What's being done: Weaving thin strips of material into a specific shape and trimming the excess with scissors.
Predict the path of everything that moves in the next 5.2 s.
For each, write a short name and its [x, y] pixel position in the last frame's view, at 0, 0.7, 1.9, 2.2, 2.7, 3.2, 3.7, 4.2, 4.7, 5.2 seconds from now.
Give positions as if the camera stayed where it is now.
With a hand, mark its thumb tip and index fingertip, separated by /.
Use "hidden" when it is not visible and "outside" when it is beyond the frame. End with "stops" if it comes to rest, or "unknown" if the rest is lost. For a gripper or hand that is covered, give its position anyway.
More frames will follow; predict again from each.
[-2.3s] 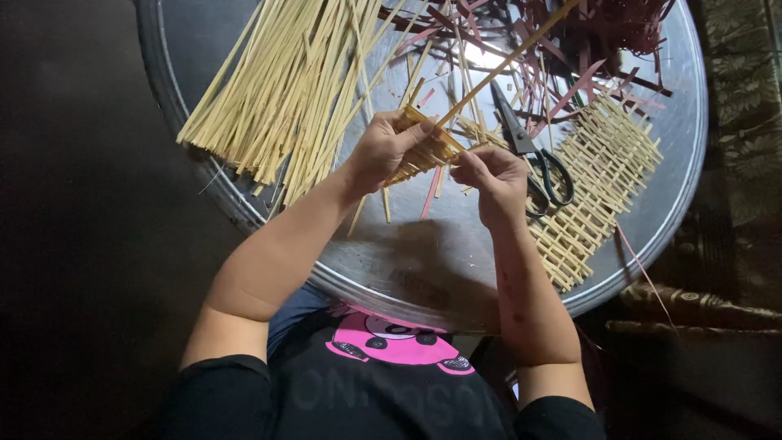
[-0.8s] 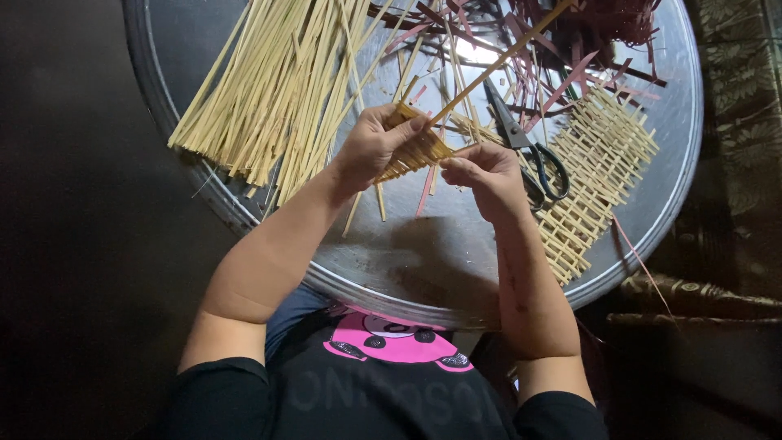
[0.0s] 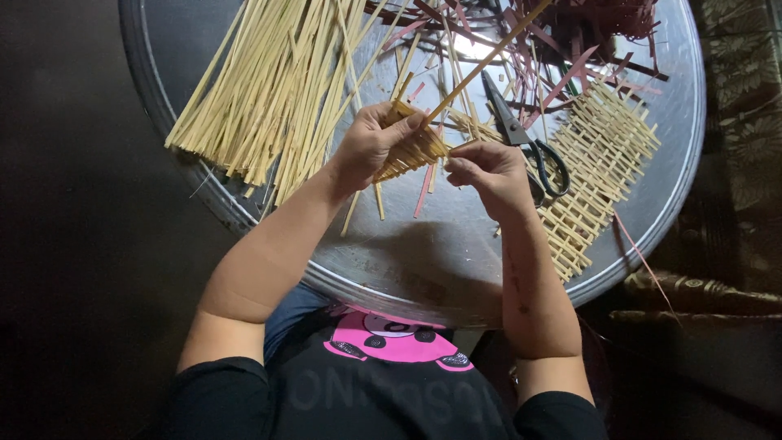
triangular woven bamboo piece with long stem: [413, 144] [411, 144] [364, 98] [365, 94] [406, 140] [414, 147] stops
left hand: [427, 112]/[428, 119] [438, 126]/[434, 145] [363, 61]/[365, 50] [361, 58]/[365, 52] [430, 113]/[434, 115] [438, 123]/[440, 129] [435, 122]/[438, 126] [435, 121]/[439, 124] [432, 121]/[438, 114] [431, 120]/[435, 113]
right hand: [447, 160]/[450, 152] [448, 159]/[448, 155] [528, 162]/[544, 155] [519, 182]/[533, 161] [491, 128]/[507, 110] [461, 139]/[482, 122] [462, 136]/[460, 147] [454, 141]/[462, 150] stops

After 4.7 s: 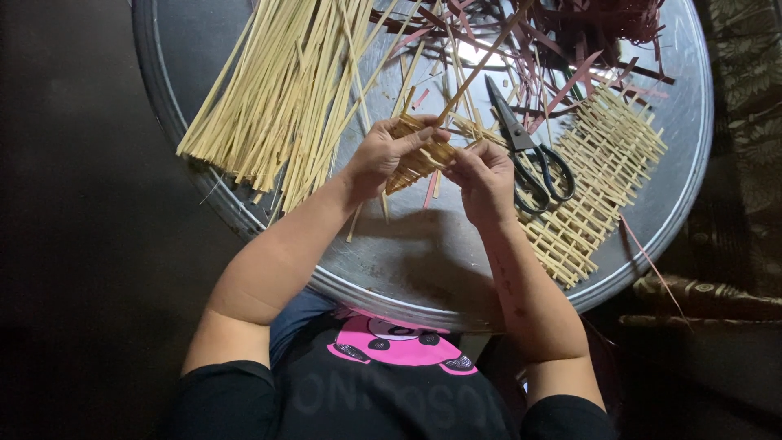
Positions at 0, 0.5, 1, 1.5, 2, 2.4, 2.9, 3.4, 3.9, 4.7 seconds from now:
triangular woven bamboo piece with long stem: [419, 154] [417, 155] [416, 159] [414, 160] [418, 158] [411, 152] [369, 112] [365, 108] [368, 104] [358, 106]
black-handled scissors: [524, 145] [524, 145] [524, 145] [524, 145] [524, 145] [524, 145] [524, 145] [501, 143] [593, 116] [429, 140]
left hand: [437, 128]/[443, 121] [436, 127]/[440, 121] [442, 143]/[440, 143] [448, 141]/[437, 146] [441, 137]/[440, 137] [435, 127]/[434, 131] [369, 76]/[378, 78] [361, 73]/[373, 74] [363, 68]/[373, 72] [348, 65]/[355, 56]
right hand: [459, 150]/[466, 160] [458, 151]/[466, 161] [460, 151]/[468, 161] [456, 148]/[464, 159] [458, 148]/[465, 159] [456, 155]/[463, 148] [531, 198]/[551, 180] [520, 192]/[533, 180] [527, 169]/[533, 149] [409, 200]/[412, 181]

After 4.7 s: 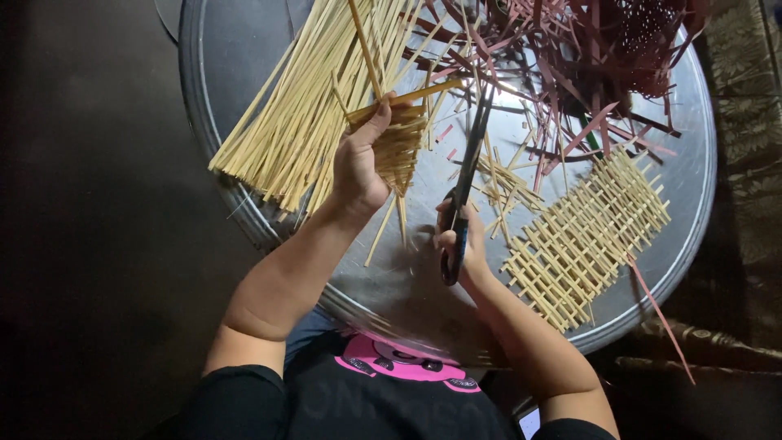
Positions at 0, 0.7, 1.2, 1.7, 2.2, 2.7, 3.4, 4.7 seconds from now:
triangular woven bamboo piece with long stem: [397, 141] [414, 149] [420, 156] [426, 162] [427, 162] [431, 165] [425, 155] [360, 106]
black-handled scissors: [466, 181] [450, 183] [453, 181] [454, 184] [454, 186] [457, 191] [452, 192] [541, 169]
left hand: [393, 104]/[399, 95] [410, 117]/[412, 110] [407, 121]/[412, 112] [415, 130]/[421, 116] [420, 132]/[425, 117] [418, 138]/[426, 124] [412, 127]/[425, 115] [355, 80]/[365, 74]
right hand: [434, 231]/[435, 212] [429, 231]/[431, 212] [434, 224]/[431, 215] [438, 223]/[432, 224] [425, 229]/[427, 227] [421, 225]/[420, 236] [419, 222]/[425, 244] [433, 410]/[413, 387]

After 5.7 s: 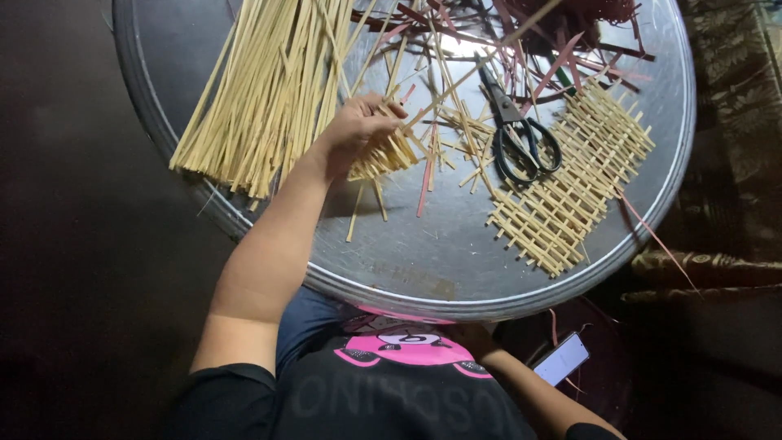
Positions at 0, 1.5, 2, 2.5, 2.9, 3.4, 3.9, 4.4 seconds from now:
triangular woven bamboo piece with long stem: [385, 149] [381, 182] stops
long thin bamboo strip: hidden hidden hidden hidden [189, 87] [454, 114] [446, 80] [450, 77]
left hand: [404, 126]/[408, 120] [207, 78]/[215, 90] [196, 80]/[189, 84] [117, 55]/[132, 59] [172, 45]/[178, 47] [457, 110]/[457, 111] [433, 101]/[430, 95] [404, 153]/[367, 151]

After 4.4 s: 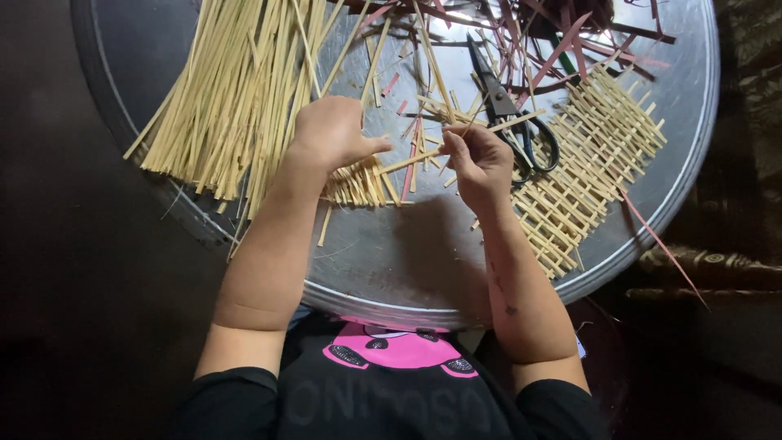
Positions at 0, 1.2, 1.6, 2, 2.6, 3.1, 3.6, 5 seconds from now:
triangular woven bamboo piece with long stem: [358, 181] [398, 106] [427, 128] [434, 127] [438, 132] [434, 135] [430, 133] [431, 129]
long thin bamboo strip: [434, 67] [552, 45] [549, 64] [556, 61] [552, 65] [548, 60] [537, 64] [576, 56]
left hand: [389, 149]/[350, 146] [384, 69]/[372, 82] [420, 102]/[405, 108] [454, 124]/[450, 122] [450, 121]/[460, 117] [440, 119]/[447, 126] [437, 111]/[447, 122] [428, 105]/[446, 106]
right hand: [448, 133]/[445, 130] [490, 114]/[478, 108] [489, 115]/[459, 123] [482, 113]/[465, 126] [475, 117]/[472, 134] [471, 119]/[474, 139] [466, 120]/[472, 138] [509, 113]/[493, 121]

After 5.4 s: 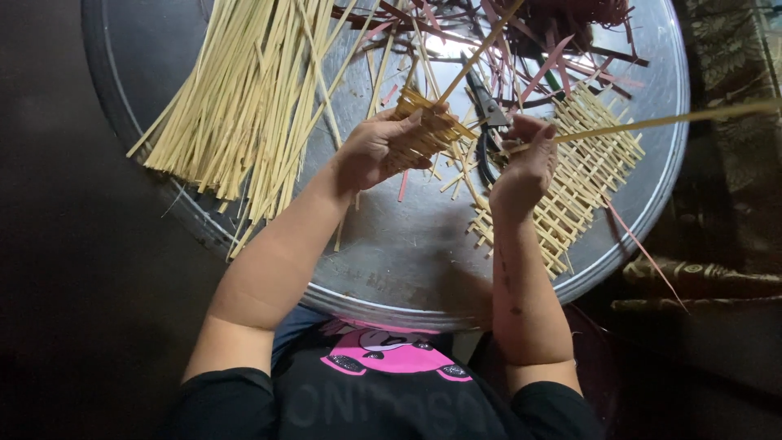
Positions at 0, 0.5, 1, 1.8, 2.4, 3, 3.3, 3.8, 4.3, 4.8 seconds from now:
triangular woven bamboo piece with long stem: [423, 130] [426, 129] [429, 133] [423, 131] [432, 136] [432, 143] [432, 142] [429, 138] [396, 114] [405, 113]
long thin bamboo strip: [638, 126] [606, 201] [605, 205] [635, 200] [574, 208] [581, 193] [577, 188] [564, 180] [572, 183] [430, 210]
left hand: [421, 108]/[440, 108] [423, 107]/[438, 110] [426, 115]/[437, 119] [424, 110]/[430, 117] [436, 122]/[442, 129] [446, 123]/[457, 117] [444, 121]/[458, 116] [434, 114]/[451, 106] [387, 83]/[410, 77] [399, 94]/[418, 84]
right hand: [557, 134]/[519, 120] [539, 123]/[526, 115] [556, 126]/[550, 120] [558, 137]/[552, 129] [480, 141]/[476, 127] [483, 133]/[479, 128] [483, 130]/[480, 126] [497, 130]/[487, 126] [698, 236]/[680, 153] [456, 203]/[455, 194]

